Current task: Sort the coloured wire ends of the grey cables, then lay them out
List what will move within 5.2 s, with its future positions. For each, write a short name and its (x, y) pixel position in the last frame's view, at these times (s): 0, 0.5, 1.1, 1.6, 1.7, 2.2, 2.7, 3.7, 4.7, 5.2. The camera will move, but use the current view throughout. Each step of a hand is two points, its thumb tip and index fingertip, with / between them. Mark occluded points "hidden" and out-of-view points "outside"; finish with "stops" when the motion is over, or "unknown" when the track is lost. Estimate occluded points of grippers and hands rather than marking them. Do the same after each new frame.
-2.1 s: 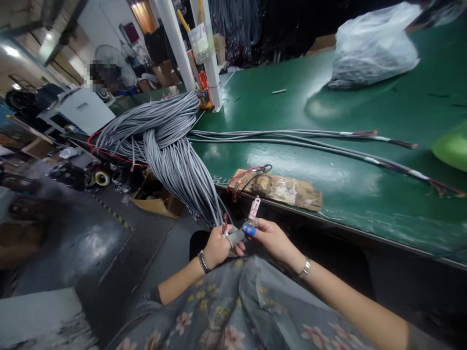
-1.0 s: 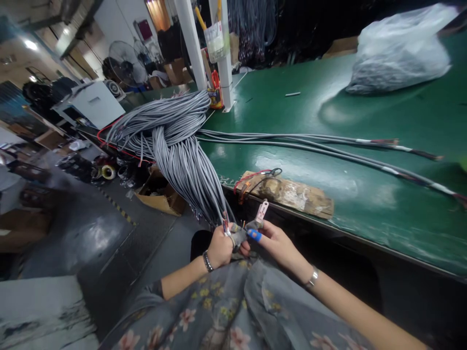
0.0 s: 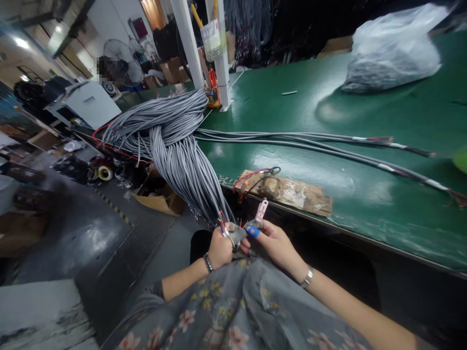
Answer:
grey cable with coloured wire ends: (238, 234) (239, 233) (249, 230) (250, 232) (251, 234) (250, 230) (251, 230) (250, 228) (248, 236) (247, 236)
left hand: (246, 226)/(244, 236) (248, 230)/(243, 240) (259, 229)/(249, 234) (262, 232)/(251, 237) (262, 234)/(250, 239) (262, 227)/(253, 235) (264, 226)/(253, 235) (260, 224)/(250, 233) (263, 237)/(253, 246) (261, 235)/(252, 247)
right hand: (248, 228)/(251, 232) (263, 214)/(262, 220) (268, 201)/(254, 212) (268, 200)/(252, 208) (269, 199)/(253, 208) (264, 202)/(256, 212) (266, 202)/(249, 207) unknown

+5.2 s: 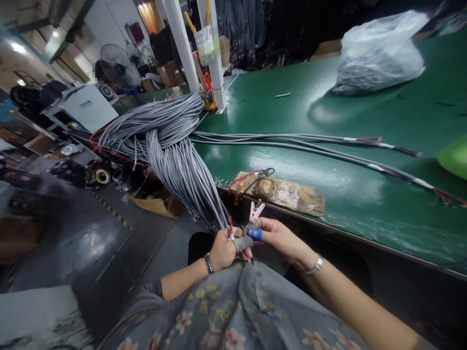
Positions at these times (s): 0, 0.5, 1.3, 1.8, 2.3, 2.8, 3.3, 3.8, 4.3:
left hand: (256, 237)/(248, 248) (259, 227)/(250, 236) (259, 228)/(251, 236) (256, 232)/(250, 243) (260, 238)/(250, 247) (256, 233)/(249, 247) (253, 232)/(247, 245) (252, 233)/(247, 248) (259, 243)/(247, 252)
right hand: (250, 233)/(251, 233) (260, 203)/(250, 213) (260, 205)/(246, 209) (262, 207)/(249, 219) (249, 231)/(250, 232) (248, 228)/(253, 230) (256, 225)/(254, 227) (251, 232)/(251, 236) (250, 226)/(253, 232)

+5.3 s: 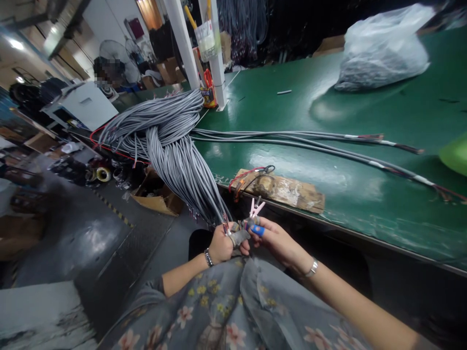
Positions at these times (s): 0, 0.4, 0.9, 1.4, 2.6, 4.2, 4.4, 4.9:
left hand: (252, 231)/(247, 240) (249, 228)/(243, 239) (243, 221)/(239, 231) (248, 228)/(243, 240) (255, 223)/(247, 231) (248, 220)/(245, 229) (249, 219)/(244, 228) (248, 224)/(244, 232)
right hand: (248, 226)/(248, 229) (247, 226)/(251, 230) (246, 228)/(251, 232) (243, 227)/(249, 230) (259, 200)/(250, 209) (259, 197)/(248, 204) (258, 197)/(248, 204) (259, 204)/(248, 207)

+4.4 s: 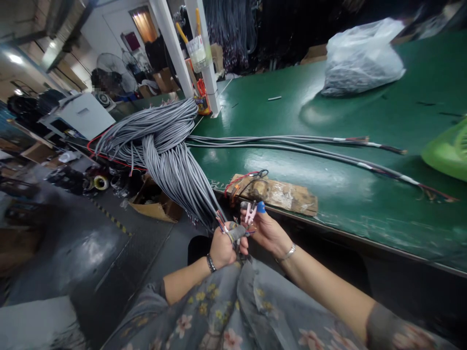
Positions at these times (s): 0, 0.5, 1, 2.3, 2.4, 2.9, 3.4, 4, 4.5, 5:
grey cable with coloured wire ends: (238, 231) (237, 235) (238, 232) (239, 241) (238, 241) (234, 236) (233, 234) (240, 232) stops
left hand: (245, 225)/(241, 234) (244, 230)/(241, 238) (247, 225)/(240, 233) (257, 243)/(248, 251) (256, 242)/(248, 253) (244, 230)/(243, 240) (239, 228)/(239, 237) (249, 229)/(248, 238) (250, 231)/(249, 242) (249, 226)/(248, 235)
right hand: (253, 202)/(244, 209) (255, 209)/(245, 213) (255, 205)/(244, 213) (242, 235)/(248, 237) (240, 235)/(246, 236) (241, 229)/(248, 232) (251, 230)/(256, 236) (257, 205)/(247, 218) (260, 201)/(246, 213) (256, 204)/(243, 215)

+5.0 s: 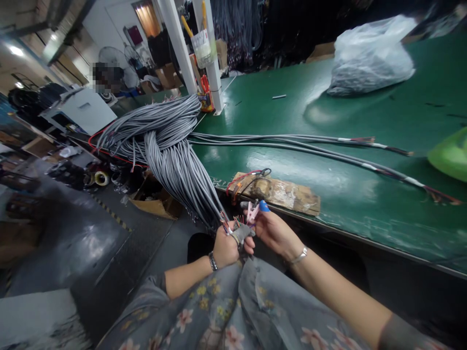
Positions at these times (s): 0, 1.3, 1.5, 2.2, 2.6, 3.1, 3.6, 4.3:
grey cable with coloured wire ends: (241, 230) (238, 233) (240, 231) (240, 231) (235, 226) (239, 225) (239, 231) (218, 235)
left hand: (251, 224)/(249, 233) (246, 228)/(245, 238) (251, 228)/(248, 238) (252, 228)/(248, 237) (245, 220)/(243, 228) (248, 221)/(247, 229) (248, 226)/(246, 234) (229, 227)/(238, 231)
right hand: (258, 202)/(245, 213) (255, 223)/(256, 232) (260, 205)/(249, 216) (260, 203)/(250, 210) (257, 205)/(251, 213) (259, 202)/(246, 215) (262, 201)/(249, 209) (275, 230)/(271, 231)

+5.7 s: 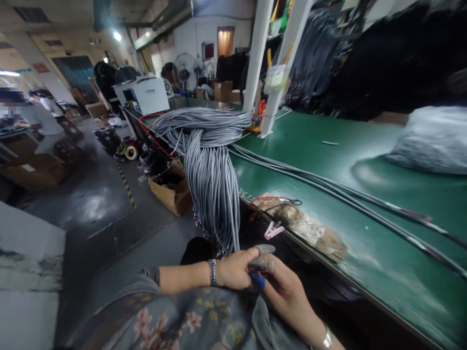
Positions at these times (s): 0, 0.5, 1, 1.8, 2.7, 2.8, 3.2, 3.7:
grey cable with coloured wire ends: hidden (285, 268) (264, 255) (246, 245) stops
left hand: (264, 288)/(272, 247) (230, 232)/(230, 232) (267, 261)/(268, 255) (257, 243)/(248, 251) (258, 247)/(244, 250) (260, 251)/(245, 251) (260, 263)/(246, 261) (258, 250)/(246, 262)
right hand: (256, 274)/(250, 269) (286, 267)/(278, 261) (268, 258)/(265, 259) (257, 248)/(256, 255) (263, 244)/(259, 256) (258, 244)/(257, 249) (251, 245)/(250, 251) (257, 244)/(256, 252)

